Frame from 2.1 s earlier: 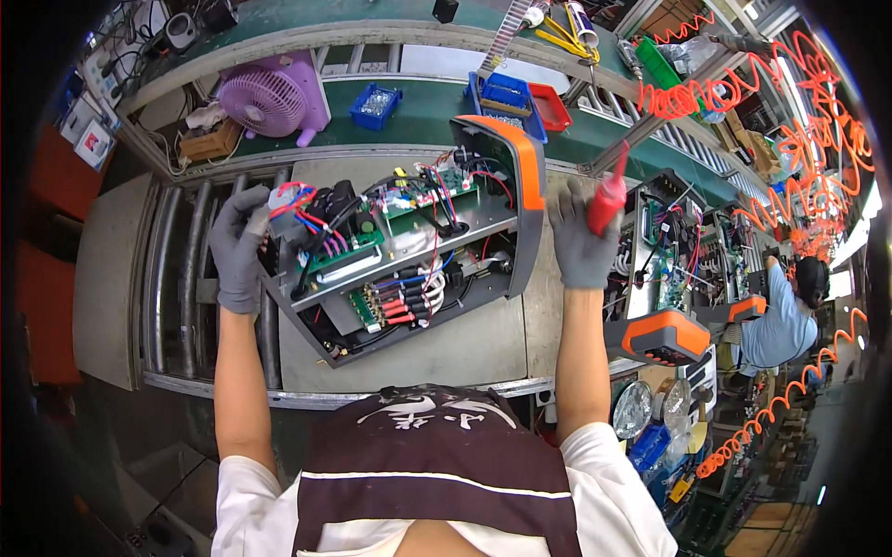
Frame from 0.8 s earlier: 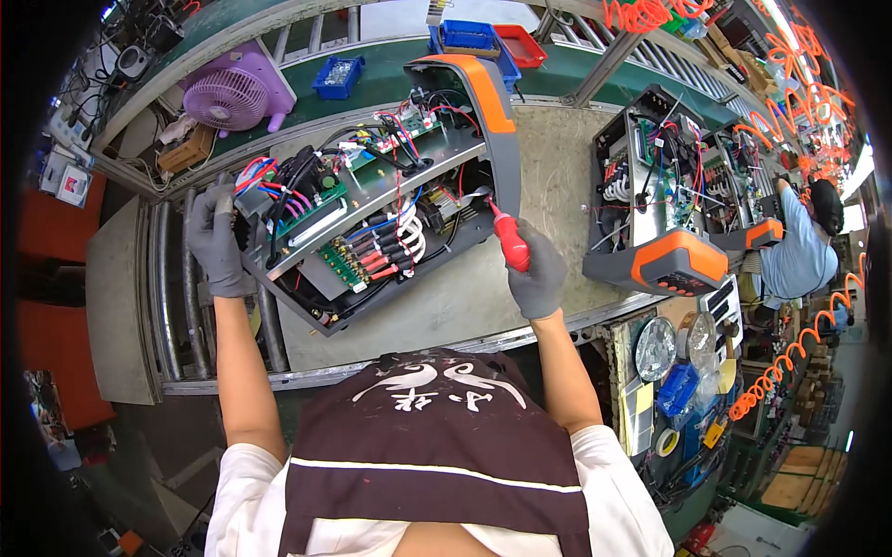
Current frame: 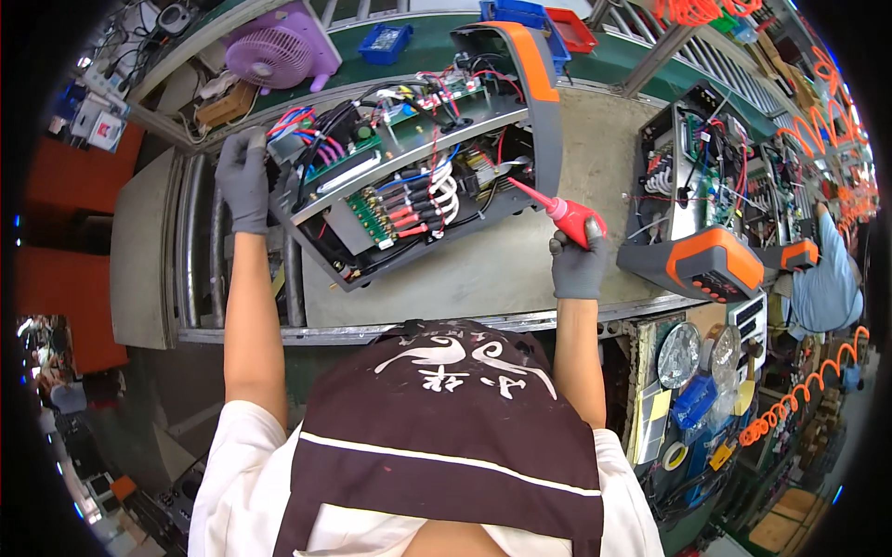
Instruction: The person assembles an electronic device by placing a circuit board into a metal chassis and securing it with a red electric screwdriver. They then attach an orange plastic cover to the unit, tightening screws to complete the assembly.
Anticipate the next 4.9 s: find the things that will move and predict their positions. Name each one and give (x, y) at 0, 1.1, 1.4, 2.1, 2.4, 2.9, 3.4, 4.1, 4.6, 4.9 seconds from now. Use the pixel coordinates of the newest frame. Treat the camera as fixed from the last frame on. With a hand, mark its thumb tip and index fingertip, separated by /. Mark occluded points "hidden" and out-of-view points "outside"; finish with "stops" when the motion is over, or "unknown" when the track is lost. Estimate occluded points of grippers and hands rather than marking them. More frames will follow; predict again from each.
red squeeze bottle with long nozzle: (573, 219) (603, 195) (629, 231) (572, 209) (560, 190) (562, 208) (563, 205) (545, 188) (555, 199) (557, 200)
open gray and orange electronic device chassis: (415, 164) (414, 155) (416, 170) (449, 211) (448, 211) (437, 203) stops
left hand: (259, 136)/(259, 131) (266, 152)/(266, 146) (292, 227)/(289, 217) (342, 323)/(336, 318) (340, 319)/(337, 319) (415, 195)/(439, 149) (507, 173)/(521, 161) (502, 173)/(515, 165) stops
right hand: (595, 217)/(576, 212) (626, 204)/(613, 186) (647, 245)/(652, 229) (568, 220)/(587, 192) (560, 198)/(574, 169) (559, 216)/(576, 192) (562, 220)/(574, 191) (557, 205)/(552, 170) (568, 216)/(562, 176) (565, 215)/(564, 178)

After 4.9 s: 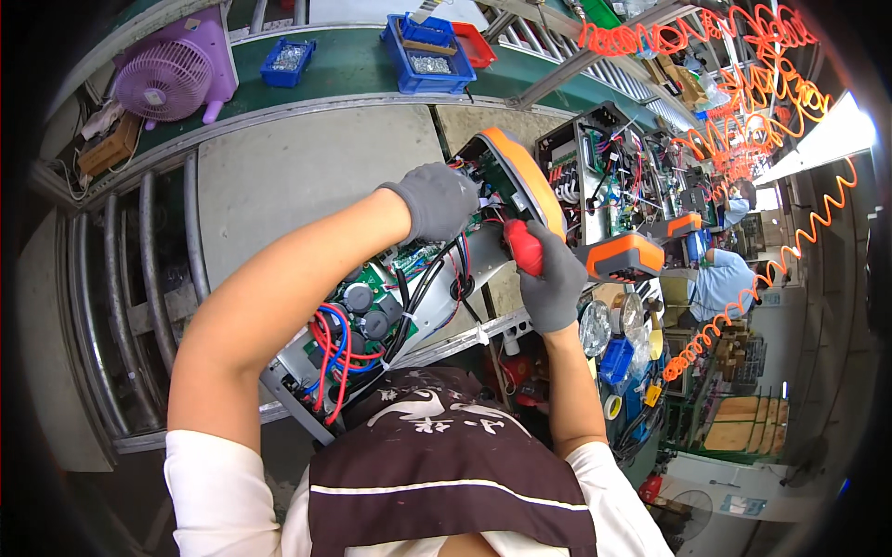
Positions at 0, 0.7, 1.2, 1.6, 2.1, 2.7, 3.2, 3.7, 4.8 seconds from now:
red squeeze bottle with long nozzle: (523, 245) (504, 241) (500, 237) (489, 239) (500, 236) (485, 227) (484, 214) (483, 220) (470, 249)
left hand: (453, 218)/(457, 207) (445, 230)/(449, 231) (444, 236)/(445, 231) (429, 229)/(425, 213) (430, 230)/(430, 212) (434, 233)/(430, 220) (433, 233)/(423, 220) (436, 233)/(427, 219) (424, 192)/(468, 185)
right hand: (527, 255)/(532, 227) (506, 256)/(515, 229) (505, 252)/(511, 223) (482, 260)/(505, 229) (494, 254)/(516, 228) (484, 249)/(498, 216) (485, 226)/(494, 198) (483, 240)/(491, 211) (473, 275)/(484, 244)

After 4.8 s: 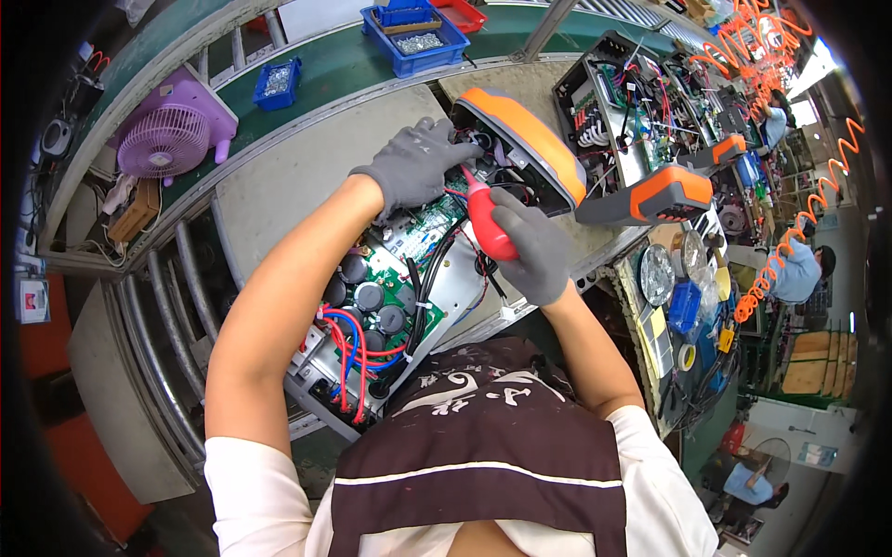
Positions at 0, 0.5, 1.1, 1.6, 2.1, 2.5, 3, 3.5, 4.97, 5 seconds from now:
red squeeze bottle with long nozzle: (486, 219) (469, 215) (483, 235) (477, 233) (569, 225) (586, 234) (603, 213) (601, 180) (512, 259) (519, 260)
open gray and orange electronic device chassis: (422, 248) (422, 248) (422, 248) (422, 248) (422, 248) (425, 251) (416, 251) (414, 251) (418, 212) (423, 211)
left hand: (430, 171)/(476, 151) (426, 171)/(475, 151) (426, 172)/(474, 152) (419, 109)/(458, 87) (293, 396)/(261, 358) (369, 409)/(341, 381) (364, 412)/(348, 390) (356, 442)/(316, 392) (362, 384)/(329, 289) (370, 392)/(338, 292)
right hand: (498, 244)/(497, 211) (485, 240)/(474, 212) (496, 259)/(487, 235) (487, 257)/(481, 221) (568, 230)/(595, 215) (616, 238)/(595, 223) (635, 219)/(606, 202) (630, 180)/(598, 163) (560, 271)/(509, 258) (563, 274)/(513, 258)

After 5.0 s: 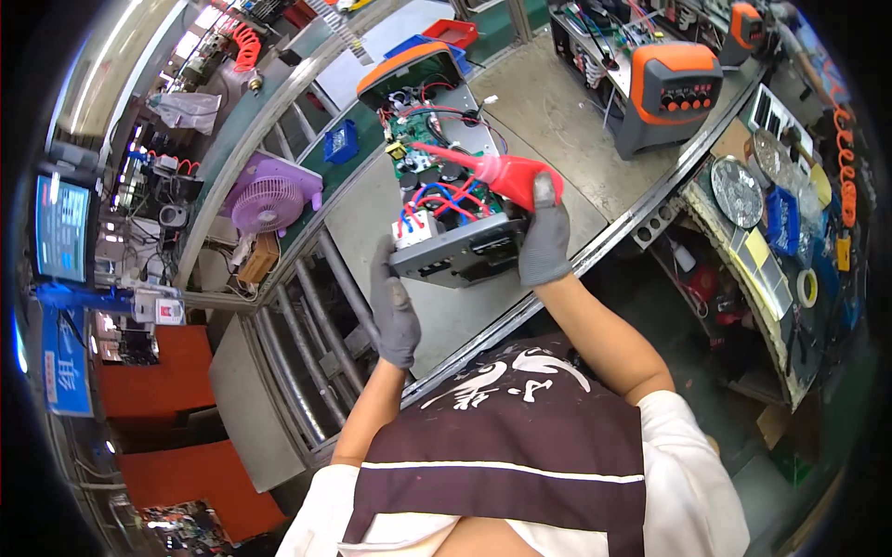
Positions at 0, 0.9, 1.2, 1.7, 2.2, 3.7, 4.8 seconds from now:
red squeeze bottle with long nozzle: (511, 177) (593, 198) (492, 247) (600, 171) (634, 87) (384, 208) (397, 200)
open gray and orange electronic device chassis: (443, 174) (462, 174) (461, 167) (447, 197) (472, 193) (455, 162) (454, 156)
left hand: (396, 289)/(388, 239) (361, 172)/(344, 147) (377, 152)/(361, 122) (363, 216)/(332, 207) (366, 267)/(315, 256) (334, 155)/(307, 159) (332, 155)/(306, 158)
right hand: (548, 172)/(516, 181) (627, 212)/(604, 190) (513, 259)/(521, 206) (631, 186)/(605, 159) (657, 91)/(622, 89) (411, 223)/(378, 199) (420, 216)/(392, 189)

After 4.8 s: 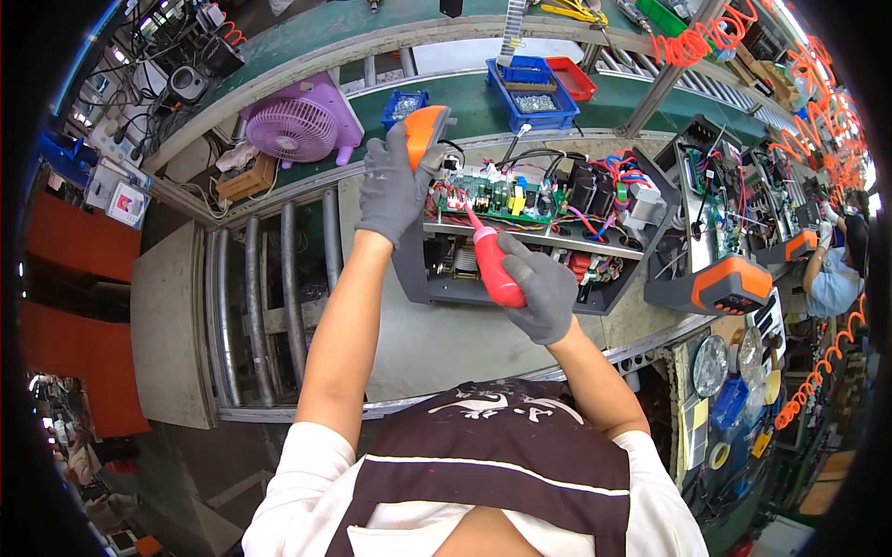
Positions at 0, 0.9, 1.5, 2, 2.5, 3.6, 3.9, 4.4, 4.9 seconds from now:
red squeeze bottle with long nozzle: (495, 265) (498, 266) (511, 265) (514, 288) (466, 294) (502, 305) (559, 304) (535, 268) (605, 307)
left hand: (439, 151)/(400, 127) (438, 150)/(398, 126) (439, 148)/(398, 125) (451, 143)/(400, 118) (439, 138)/(395, 116) (443, 134)/(400, 112) (445, 134)/(403, 111) (449, 133)/(405, 111) (435, 132)/(394, 111)
right hand: (501, 287)/(508, 260) (505, 286)/(509, 261) (508, 279)/(526, 258) (517, 291)/(534, 281) (462, 305)/(475, 277) (495, 313)/(513, 287) (549, 310)/(574, 299) (525, 275)/(547, 255) (606, 310)/(623, 307)

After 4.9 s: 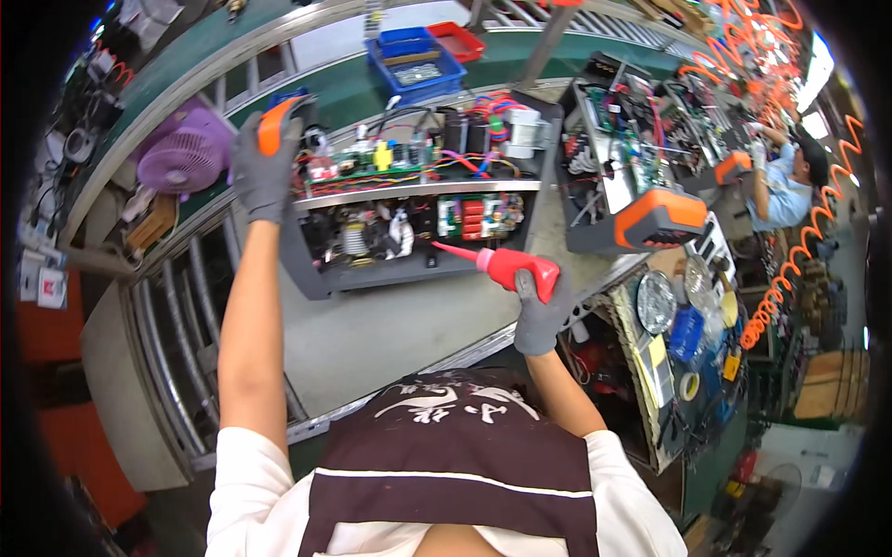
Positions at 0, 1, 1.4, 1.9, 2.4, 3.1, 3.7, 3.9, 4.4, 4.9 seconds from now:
red squeeze bottle with long nozzle: (514, 269) (557, 257) (550, 267) (552, 262) (581, 270) (609, 299) (470, 307) (440, 305) (417, 301) (368, 272)
open gray and orange electronic device chassis: (415, 191) (411, 191) (409, 192) (411, 191) (417, 198) (412, 252) (415, 246) stops
right hand: (515, 271)/(536, 264) (548, 256)/(569, 247) (541, 269)/(562, 260) (543, 267)/(569, 259) (594, 269)/(600, 267) (643, 305)/(619, 285) (469, 321)/(498, 285) (437, 321)/(461, 284) (415, 323)/(435, 283) (368, 286)/(380, 245)

